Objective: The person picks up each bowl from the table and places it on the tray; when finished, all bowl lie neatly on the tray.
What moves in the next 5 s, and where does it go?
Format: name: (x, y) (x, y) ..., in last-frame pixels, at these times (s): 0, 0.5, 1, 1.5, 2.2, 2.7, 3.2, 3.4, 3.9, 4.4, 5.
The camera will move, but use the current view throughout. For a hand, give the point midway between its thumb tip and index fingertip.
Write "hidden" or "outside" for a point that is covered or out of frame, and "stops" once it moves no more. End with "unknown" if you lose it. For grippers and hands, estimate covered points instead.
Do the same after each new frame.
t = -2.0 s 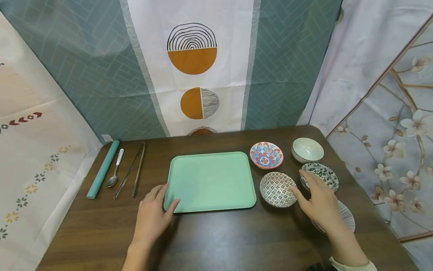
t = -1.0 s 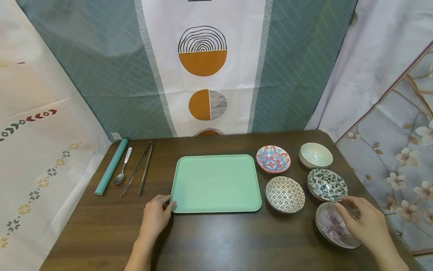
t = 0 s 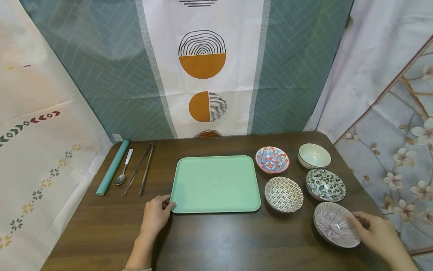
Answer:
purple striped bowl: (337, 225) (335, 224) (332, 222) (331, 208) (293, 186) (277, 177) (260, 172) (254, 169) (234, 164) (221, 164) (200, 162)
right hand: (348, 216) (347, 219) (345, 217) (343, 205) (305, 182) (289, 174) (272, 169) (265, 167) (245, 163) (230, 161) (210, 160)

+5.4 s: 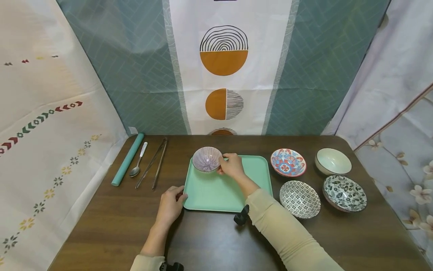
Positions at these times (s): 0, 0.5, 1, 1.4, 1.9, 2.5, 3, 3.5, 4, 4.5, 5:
dark leaf-patterned bowl: (344, 193) (344, 193) (344, 193) (344, 193) (344, 193) (344, 193) (344, 193) (344, 193) (344, 193) (344, 193) (341, 181)
right hand: (217, 157) (216, 156) (225, 159) (237, 160) (268, 160) (307, 161) (342, 167) (360, 176) (360, 190) (360, 192) (355, 181)

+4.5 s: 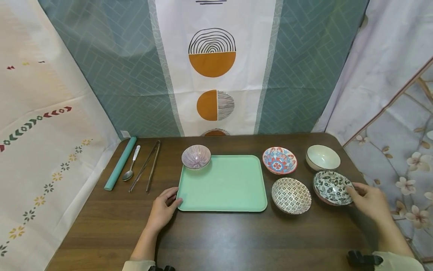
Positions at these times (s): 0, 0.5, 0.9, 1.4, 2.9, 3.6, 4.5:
dark leaf-patterned bowl: (334, 188) (330, 176) (314, 170) (282, 167) (213, 183) (195, 190) (194, 190)
right hand: (349, 186) (344, 176) (326, 167) (293, 163) (222, 179) (203, 182) (236, 171)

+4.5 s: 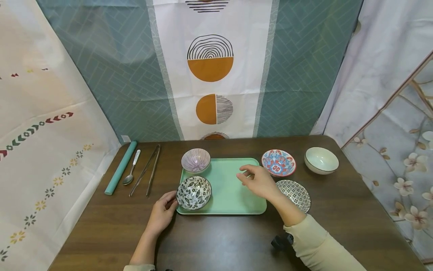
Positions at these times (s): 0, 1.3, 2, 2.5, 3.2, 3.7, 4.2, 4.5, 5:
cream bowl with dark rim: (321, 160) (321, 160) (322, 160) (320, 163) (312, 156) (288, 158) (265, 163) (254, 166) (238, 171)
right hand: (235, 173) (320, 158) (334, 163) (334, 166) (328, 156) (302, 154) (277, 158) (266, 160) (249, 165)

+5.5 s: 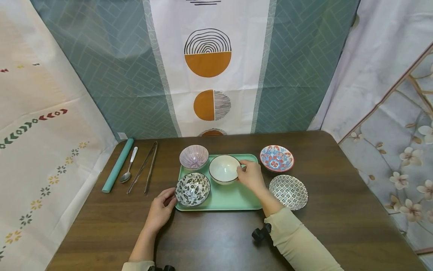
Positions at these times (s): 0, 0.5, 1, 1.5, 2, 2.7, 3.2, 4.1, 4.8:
red and blue floral bowl: (277, 159) (277, 159) (277, 159) (277, 159) (277, 159) (277, 159) (277, 159) (270, 153) (253, 153)
right hand: (235, 165) (233, 167) (239, 162) (257, 151) (281, 145) (290, 154) (288, 157) (281, 150) (263, 150)

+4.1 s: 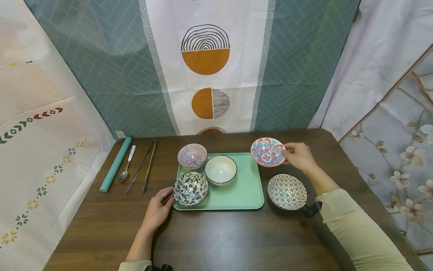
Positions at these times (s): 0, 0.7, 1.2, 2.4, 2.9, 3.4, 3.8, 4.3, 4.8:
red and blue floral bowl: (269, 152) (252, 152) (248, 155) stops
brown lattice-patterned bowl: (288, 192) (288, 192) (288, 192) (288, 192) (288, 192) (288, 192) (287, 192) (283, 186) (262, 182)
right hand: (280, 149) (262, 149) (257, 153) (273, 150) (283, 160) (285, 177) (286, 180) (286, 176) (266, 173)

